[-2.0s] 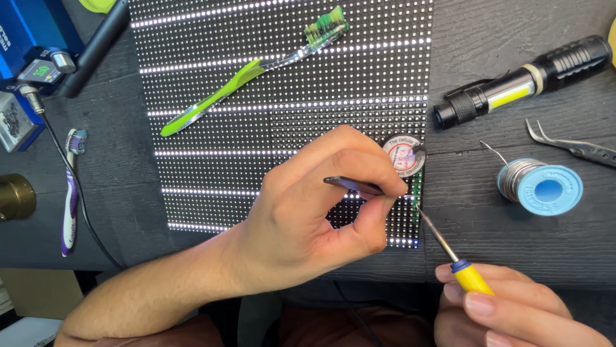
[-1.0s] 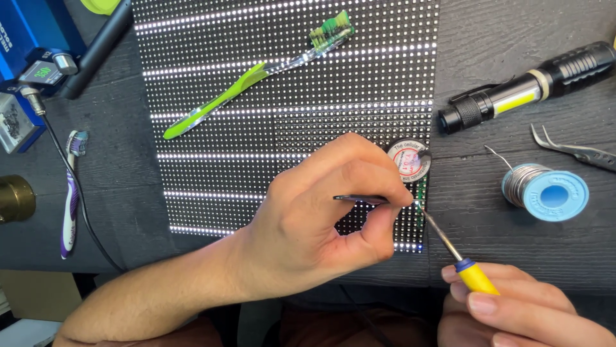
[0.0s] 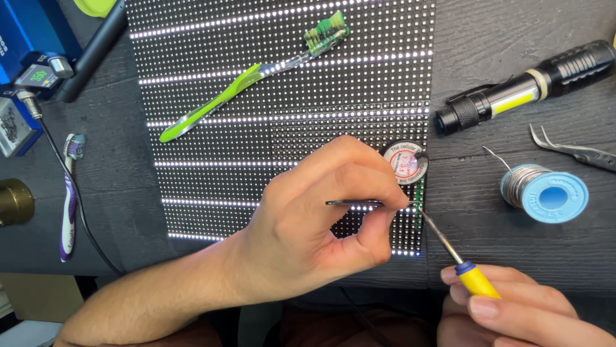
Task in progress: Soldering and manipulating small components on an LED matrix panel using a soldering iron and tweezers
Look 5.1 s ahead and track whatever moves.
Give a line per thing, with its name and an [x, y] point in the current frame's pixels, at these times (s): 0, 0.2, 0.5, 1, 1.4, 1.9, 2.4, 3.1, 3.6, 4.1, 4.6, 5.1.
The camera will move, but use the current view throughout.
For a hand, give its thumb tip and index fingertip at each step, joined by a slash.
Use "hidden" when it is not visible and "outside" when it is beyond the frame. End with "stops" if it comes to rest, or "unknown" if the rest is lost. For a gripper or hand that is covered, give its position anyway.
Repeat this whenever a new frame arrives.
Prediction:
right hand: [506, 338]/[482, 311] [502, 343]/[478, 310] [501, 340]/[478, 309] [493, 337]/[476, 309] [484, 340]/[471, 307] [485, 335]/[469, 307] [488, 338]/[472, 308] [480, 336]/[466, 307] [456, 331]/[456, 307] [457, 326]/[455, 307] [451, 323]/[471, 311] [460, 342]/[458, 307]

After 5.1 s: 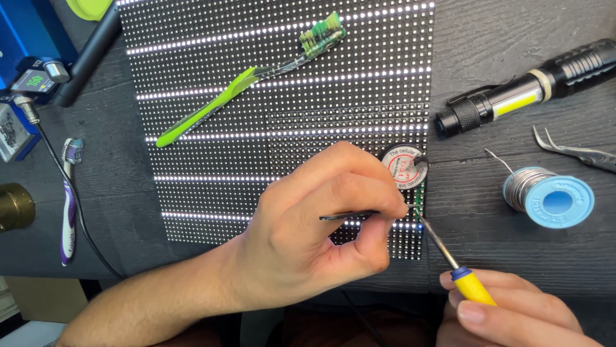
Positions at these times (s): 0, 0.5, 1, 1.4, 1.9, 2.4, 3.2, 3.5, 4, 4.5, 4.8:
yellow and blue soldering iron: [467, 282] [465, 283] [465, 283] [465, 283] [464, 283] [464, 284] [475, 290] stops
right hand: outside/[462, 313] [461, 345]/[458, 312] [459, 340]/[460, 316] [461, 341]/[458, 315] [462, 341]/[457, 313] [460, 341]/[457, 314] [462, 340]/[476, 320] [451, 337]/[474, 320] stops

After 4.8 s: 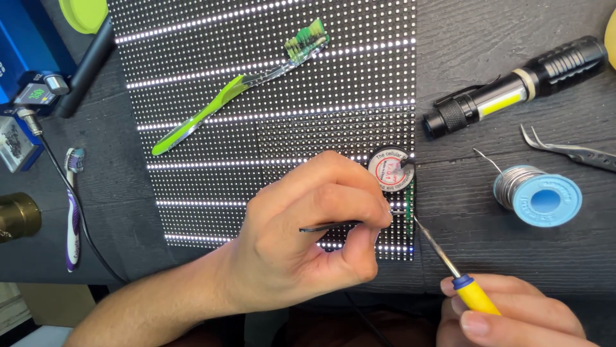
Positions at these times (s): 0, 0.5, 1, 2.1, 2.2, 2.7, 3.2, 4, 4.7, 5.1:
right hand: [441, 335]/[470, 319] [446, 336]/[470, 319] [446, 338]/[473, 323] [450, 341]/[474, 322] [445, 338]/[475, 323] [449, 339]/[474, 319] [455, 344]/[475, 320] [460, 345]/[473, 319] outside/[473, 318] outside/[476, 320]

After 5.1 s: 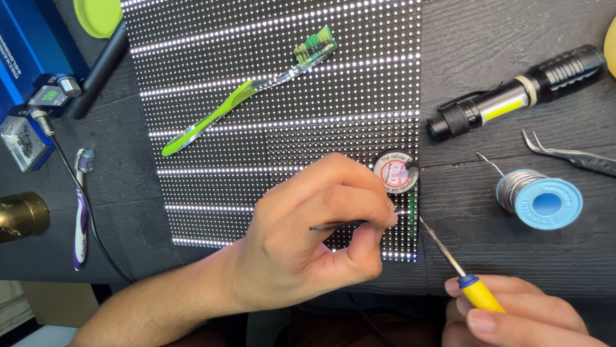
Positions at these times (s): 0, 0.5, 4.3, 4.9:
yellow and blue soldering iron: [474, 290] [473, 290] outside outside
straight black tweezers: [354, 222] [342, 218] [268, 298] [353, 261]
left hand: [377, 216]/[389, 216] [369, 211]/[377, 212] outside/[321, 330] [391, 285]/[394, 287]
right hand: outside/[476, 319] [460, 344]/[475, 320] outside outside

